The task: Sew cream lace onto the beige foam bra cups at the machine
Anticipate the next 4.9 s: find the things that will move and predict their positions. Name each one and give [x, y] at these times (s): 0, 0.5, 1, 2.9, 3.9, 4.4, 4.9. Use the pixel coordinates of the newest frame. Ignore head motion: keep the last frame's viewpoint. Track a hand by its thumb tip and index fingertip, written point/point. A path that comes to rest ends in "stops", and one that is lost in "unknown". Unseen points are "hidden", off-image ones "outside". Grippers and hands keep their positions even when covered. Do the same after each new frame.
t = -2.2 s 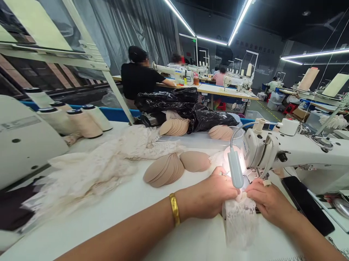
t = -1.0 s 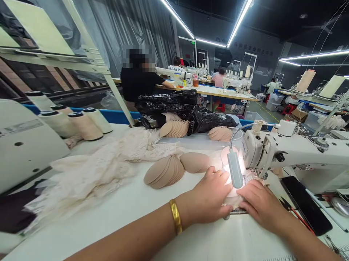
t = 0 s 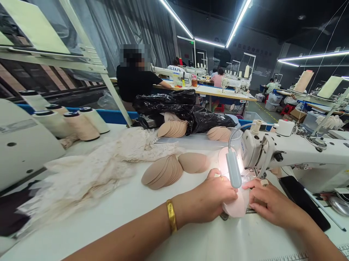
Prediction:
lace-covered foam bra cup: [238, 199] [241, 195] [240, 192] [238, 184] [234, 187] [228, 168] hidden
left hand: [221, 203]/[225, 208] [222, 201]/[224, 208] [227, 193]/[229, 200] [224, 192]/[230, 198] [227, 201]/[224, 209] [231, 172]/[231, 178] unknown
right hand: [254, 202]/[255, 209] [256, 198]/[255, 213] [248, 193]/[240, 189] [255, 186]/[252, 187] [247, 200]/[242, 204] [247, 194]/[241, 190] [248, 192]/[242, 191]

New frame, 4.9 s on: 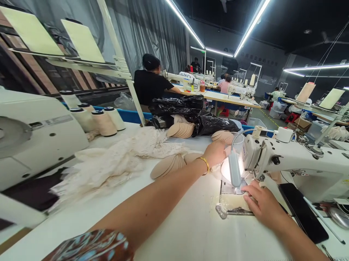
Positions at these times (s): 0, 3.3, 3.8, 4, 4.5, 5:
cream lace piece: hidden [81, 164] [167, 201] outside outside outside
orange thread snips: hidden [278, 227] [278, 227] [278, 227] [272, 210] outside

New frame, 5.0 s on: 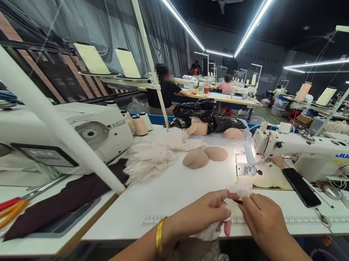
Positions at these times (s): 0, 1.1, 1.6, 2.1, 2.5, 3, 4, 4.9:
cream lace piece: [218, 217] [236, 214] [237, 214] [239, 212] [226, 218] [228, 203] [228, 204] [238, 182]
beige foam bra cup: [193, 158] [193, 158] [193, 158] [193, 158] [193, 158] [201, 159] [233, 182] [240, 180]
orange thread snips: [240, 202] [291, 194] stops
left hand: [231, 209]/[237, 200] [231, 222]/[236, 221] [238, 233]/[240, 207] [226, 208]/[226, 206] [234, 199]/[222, 202] [200, 159]/[202, 155] [234, 192]/[235, 181] [235, 181]/[231, 186]
right hand: [247, 202]/[246, 208] [245, 201]/[243, 204] [250, 204]/[247, 203] [254, 192]/[254, 200] [245, 198]/[247, 209] [244, 179]/[245, 187] [240, 186]/[240, 188] [252, 179]/[245, 184]

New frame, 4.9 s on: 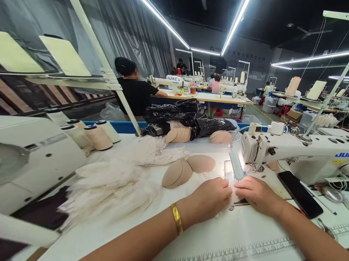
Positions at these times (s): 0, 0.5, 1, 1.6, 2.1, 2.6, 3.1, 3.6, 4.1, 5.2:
cream lace piece: [229, 197] [231, 198] [231, 196] [229, 186] [232, 185] [232, 178] [226, 196] [224, 237] [222, 240] [242, 207]
beige foam bra cup: [232, 193] [236, 192] [236, 191] [238, 188] [237, 179] [234, 175] [227, 198] [226, 248] [221, 250] [241, 195]
left hand: [226, 196]/[221, 204] [230, 197]/[229, 204] [231, 197]/[235, 200] [235, 190]/[232, 194] [236, 185]/[234, 189] [234, 179]/[233, 182] [214, 208]/[221, 197] [220, 214]/[221, 207] [219, 215]/[224, 216] [234, 211]/[231, 213]
right hand: [245, 191]/[237, 198] [249, 197]/[239, 202] [247, 197]/[238, 200] [248, 190]/[241, 192] [249, 187]/[244, 191] [249, 186]/[243, 188] [234, 196]/[236, 184] [239, 252]/[240, 219] [240, 248]/[238, 225] [246, 193]/[241, 198]

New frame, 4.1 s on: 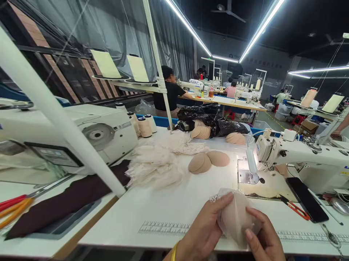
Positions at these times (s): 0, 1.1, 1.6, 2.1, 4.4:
cream lace piece: [234, 216] [250, 200] [251, 200] [251, 197] [251, 179]
beige foam bra cup: [237, 217] [249, 190] [250, 190] [251, 188] [246, 174]
left hand: [236, 194]/[237, 199] [244, 200]/[241, 201] unknown
right hand: [248, 227]/[246, 211] [254, 190]/[249, 193] [259, 189]/[250, 189] [259, 188]/[250, 188] [260, 184]/[257, 179]

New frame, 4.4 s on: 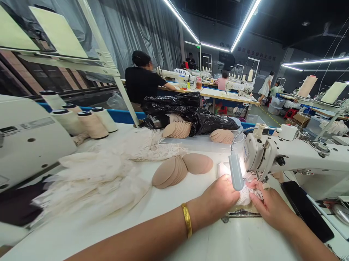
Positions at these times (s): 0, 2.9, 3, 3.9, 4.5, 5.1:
cream lace piece: [241, 188] [238, 187] [238, 188] [232, 175] stops
beige foam bra cup: [234, 183] [235, 184] [235, 184] [231, 173] stops
right hand: [252, 195]/[248, 187] [256, 190]/[250, 185] [256, 190]/[250, 185] [251, 196]/[241, 194] [253, 200]/[247, 194] [228, 244]/[216, 229]

